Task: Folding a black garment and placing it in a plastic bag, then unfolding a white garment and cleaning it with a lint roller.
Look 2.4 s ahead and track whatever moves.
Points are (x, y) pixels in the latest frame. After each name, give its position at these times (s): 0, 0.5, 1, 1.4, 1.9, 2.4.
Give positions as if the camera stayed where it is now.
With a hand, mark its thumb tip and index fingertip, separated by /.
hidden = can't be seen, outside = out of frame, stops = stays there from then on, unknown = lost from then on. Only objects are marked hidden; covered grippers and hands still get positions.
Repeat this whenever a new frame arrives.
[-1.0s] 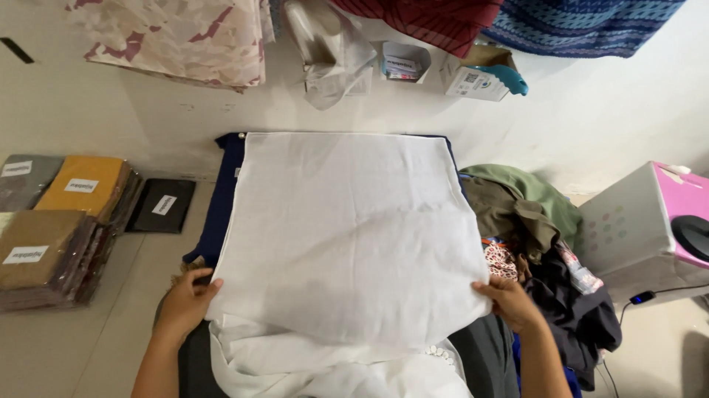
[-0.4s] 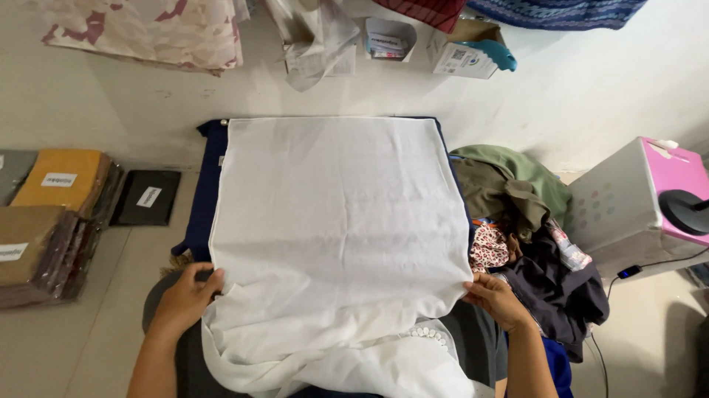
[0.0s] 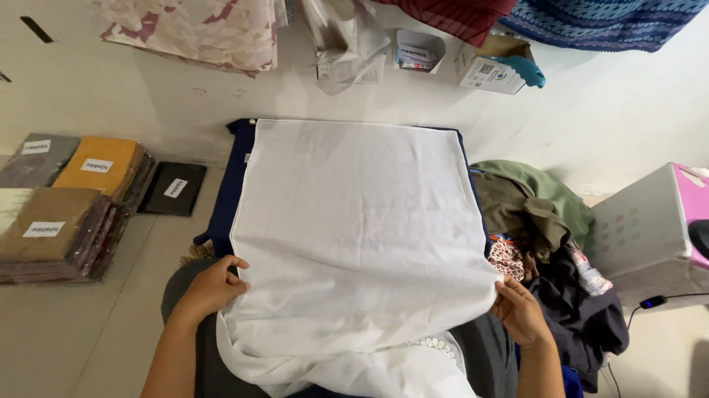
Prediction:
white garment: (357, 256) (353, 260) (351, 251) (349, 222) (360, 179) (354, 193)
left hand: (246, 286)/(247, 274) (220, 300)/(241, 282) (218, 257)/(218, 246) (207, 187)/(203, 173) (247, 101)/(248, 98) (260, 128)/(263, 120)
right hand: (499, 284)/(497, 283) (500, 288)/(495, 287) (498, 286)/(503, 267) (532, 194)/(543, 178) (478, 117)/(475, 103) (454, 143)/(451, 136)

